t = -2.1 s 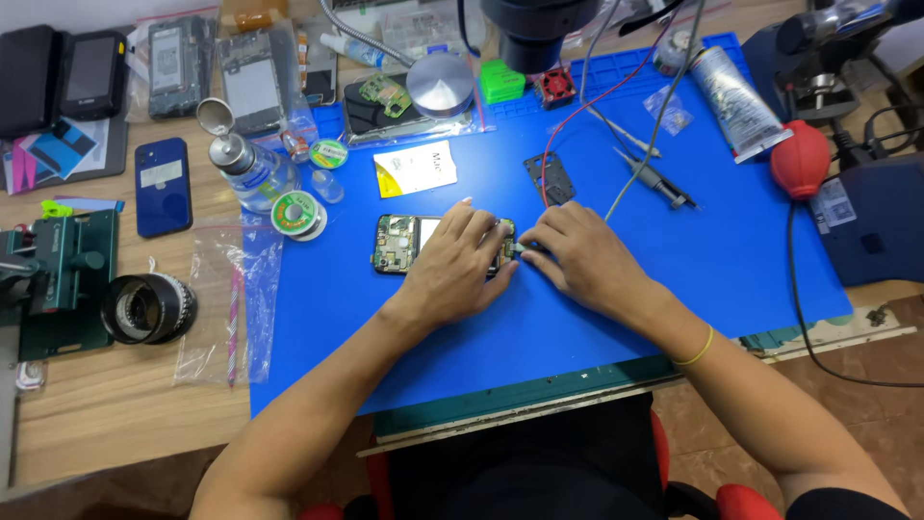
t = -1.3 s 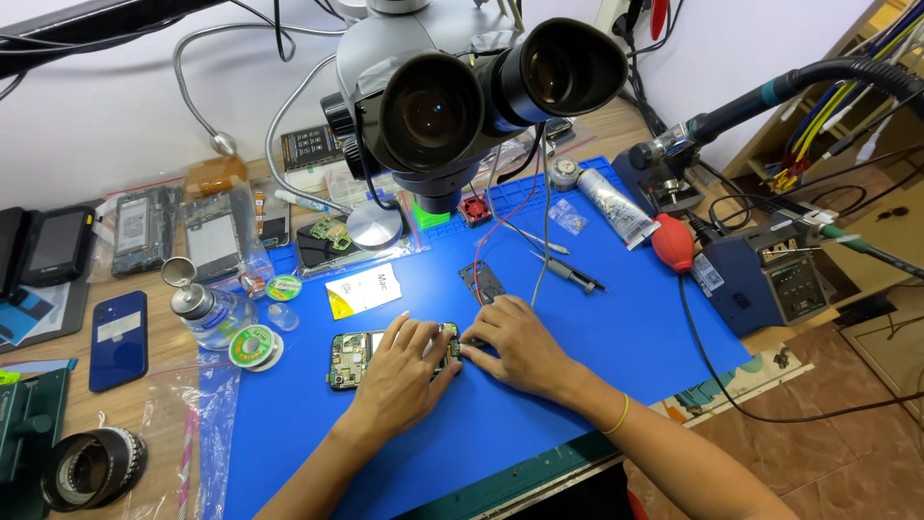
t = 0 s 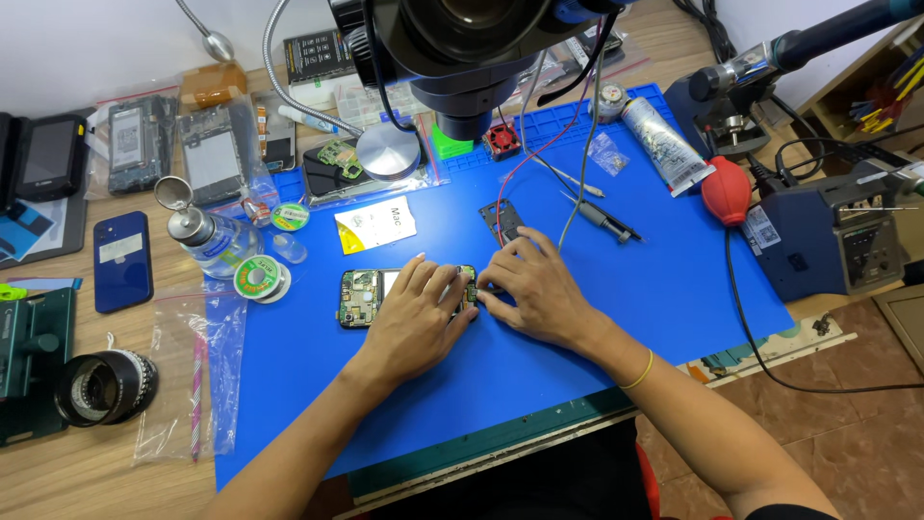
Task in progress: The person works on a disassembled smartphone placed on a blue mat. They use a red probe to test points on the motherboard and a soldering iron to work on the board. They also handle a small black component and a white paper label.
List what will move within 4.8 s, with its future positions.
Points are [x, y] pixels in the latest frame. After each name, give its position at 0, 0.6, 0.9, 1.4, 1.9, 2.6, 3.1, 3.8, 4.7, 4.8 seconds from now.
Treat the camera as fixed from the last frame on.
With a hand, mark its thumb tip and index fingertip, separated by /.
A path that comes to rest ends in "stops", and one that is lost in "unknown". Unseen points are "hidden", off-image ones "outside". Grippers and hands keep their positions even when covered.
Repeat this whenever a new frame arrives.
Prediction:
disassembled smartphone: [409, 298] [408, 296] [408, 296] [410, 300] [429, 313] stops
pale grey USB cable: [579, 195] [585, 189] [587, 190] [556, 213] stops
left hand: [478, 307]/[468, 276] [477, 309]/[466, 276] [477, 311]/[464, 276] [419, 318]/[406, 277] [446, 323]/[435, 285] [475, 306]/[472, 272] [463, 299]/[464, 273] [463, 296]/[459, 277] [470, 297]/[471, 282] [471, 297]/[471, 279]
right hand: [479, 290]/[486, 285] [495, 289]/[496, 282] [539, 267]/[531, 246] [432, 327]/[430, 269] [488, 285]/[482, 261] [596, 228]/[606, 213] [525, 281]/[521, 273] [483, 296]/[486, 290] [498, 276]/[495, 275] [507, 272]/[502, 271]

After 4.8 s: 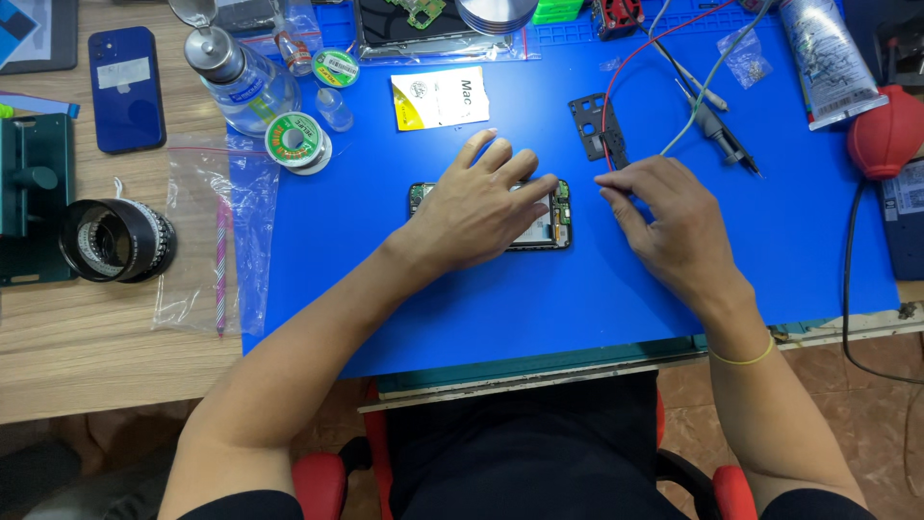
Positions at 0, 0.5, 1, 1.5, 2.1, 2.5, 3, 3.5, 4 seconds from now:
grey precision screwdriver: [710, 124] [710, 124] [710, 118] [694, 133] stops
right hand: [604, 184]/[599, 182] [756, 160]/[750, 150] [725, 137]/[740, 122] [592, 197]/[586, 193] [589, 233]/[561, 213] [587, 231]/[555, 209] [593, 216]/[573, 194] [569, 196]/[566, 195] [563, 198]/[563, 195]

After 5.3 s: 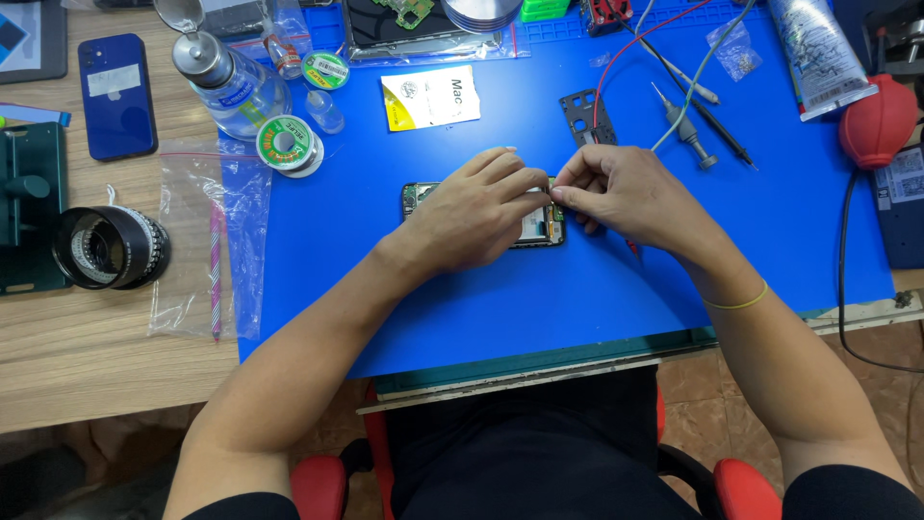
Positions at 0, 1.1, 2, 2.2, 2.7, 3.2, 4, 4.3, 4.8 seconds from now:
left hand: [525, 208]/[546, 198] [522, 207]/[543, 194] [521, 206]/[545, 192] [524, 207]/[546, 193] [521, 208]/[545, 197] [520, 206]/[546, 194] [510, 203]/[540, 196] stops
right hand: [557, 196]/[555, 195] [556, 200]/[554, 196] [572, 215]/[559, 206] [572, 231]/[556, 215] [573, 228]/[553, 207] [560, 202]/[561, 192] [548, 203]/[559, 197] [542, 207]/[558, 198] [542, 212]/[554, 203]

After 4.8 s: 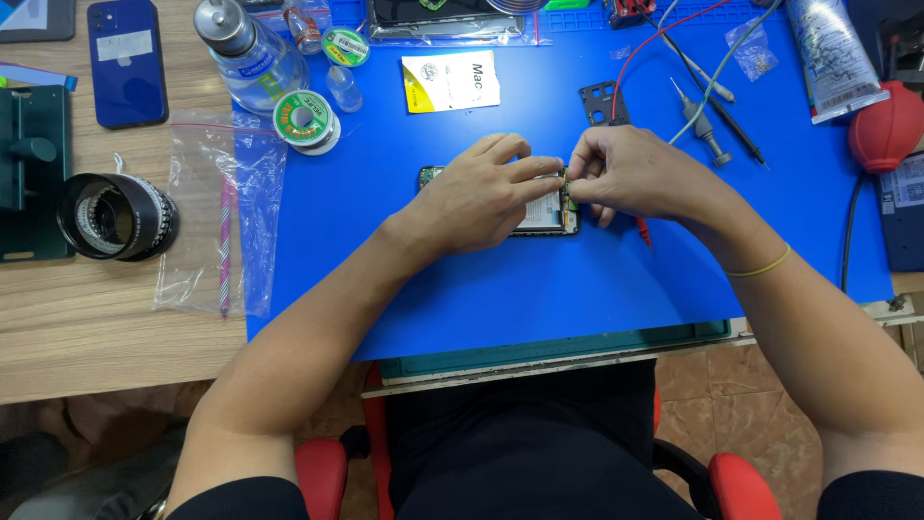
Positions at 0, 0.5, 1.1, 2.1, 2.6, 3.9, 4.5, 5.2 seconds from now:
right hand: [561, 200]/[572, 192] [555, 196]/[573, 186] [557, 193]/[574, 188] [564, 191]/[576, 185] [564, 190]/[575, 182] [591, 217]/[569, 197] [591, 194]/[590, 173] [565, 197]/[576, 178]

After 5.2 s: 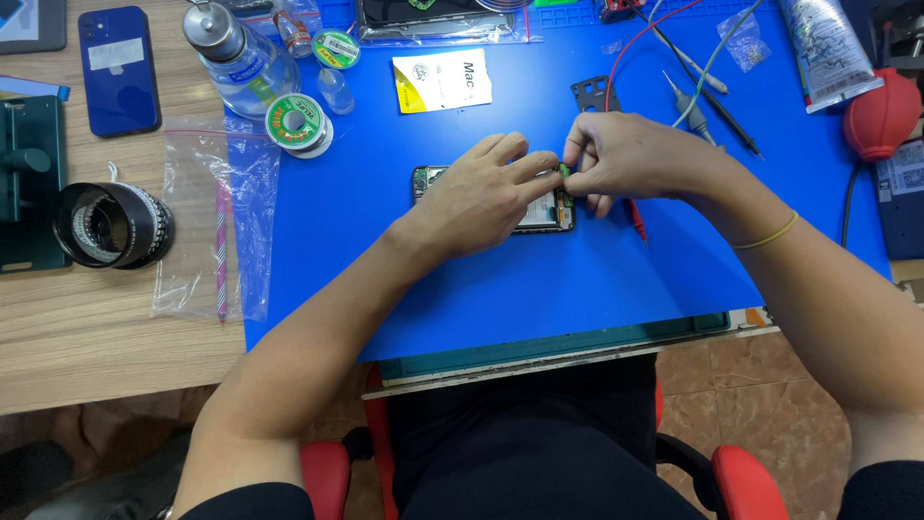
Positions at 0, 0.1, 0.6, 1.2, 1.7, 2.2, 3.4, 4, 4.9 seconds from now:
red test probe: [634, 212] [634, 212] [634, 212] [634, 212] [634, 212] [634, 212] [622, 165] stops
left hand: [525, 189]/[557, 181] [525, 190]/[556, 180] [511, 180]/[542, 178] [514, 185]/[543, 182] [511, 189]/[543, 180] [540, 199]/[545, 182] [561, 259]/[562, 196] [559, 257]/[562, 196] [557, 252]/[563, 188]
right hand: [560, 194]/[571, 174] [561, 193]/[570, 173] [565, 190]/[567, 171] [554, 192]/[565, 172] [566, 188]/[568, 178] [633, 195]/[651, 188] [590, 169]/[606, 161] stops

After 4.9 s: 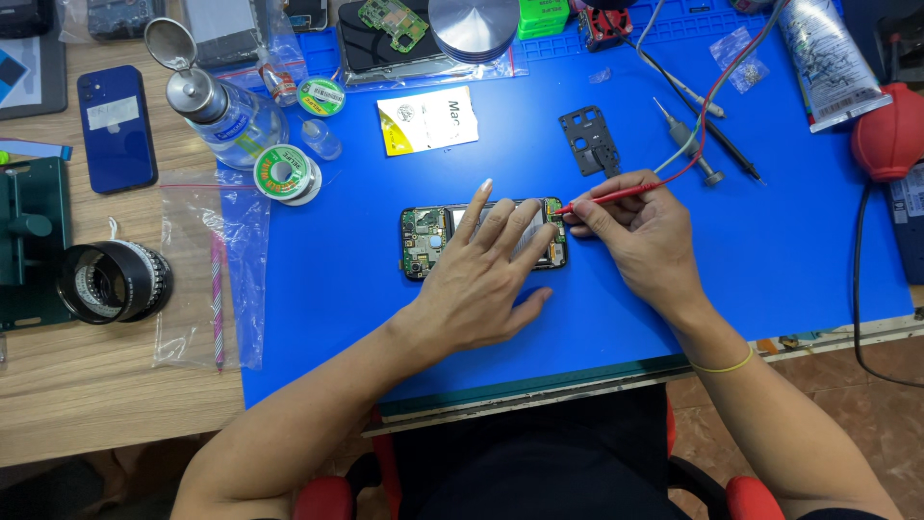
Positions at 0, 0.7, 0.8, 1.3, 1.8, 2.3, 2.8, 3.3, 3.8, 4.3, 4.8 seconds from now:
red test probe: [612, 196] [607, 191] [607, 191] [604, 188] [628, 191] [671, 191] [644, 191] [644, 218] [644, 244] stops
left hand: [549, 290]/[552, 225] [549, 285]/[548, 228] [552, 285]/[550, 229] [553, 289]/[550, 231] [544, 285]/[552, 228] [529, 249]/[543, 223] [537, 256]/[553, 223] [526, 253]/[541, 221] stops
right hand: [579, 202]/[594, 193] [576, 192]/[593, 187] [574, 193]/[592, 187] [570, 191]/[588, 185] [594, 190]/[609, 183] [663, 211]/[656, 180] [646, 207]/[648, 199] [551, 232]/[564, 238] [539, 233]/[567, 236] [536, 233]/[565, 236] [544, 227]/[563, 237]

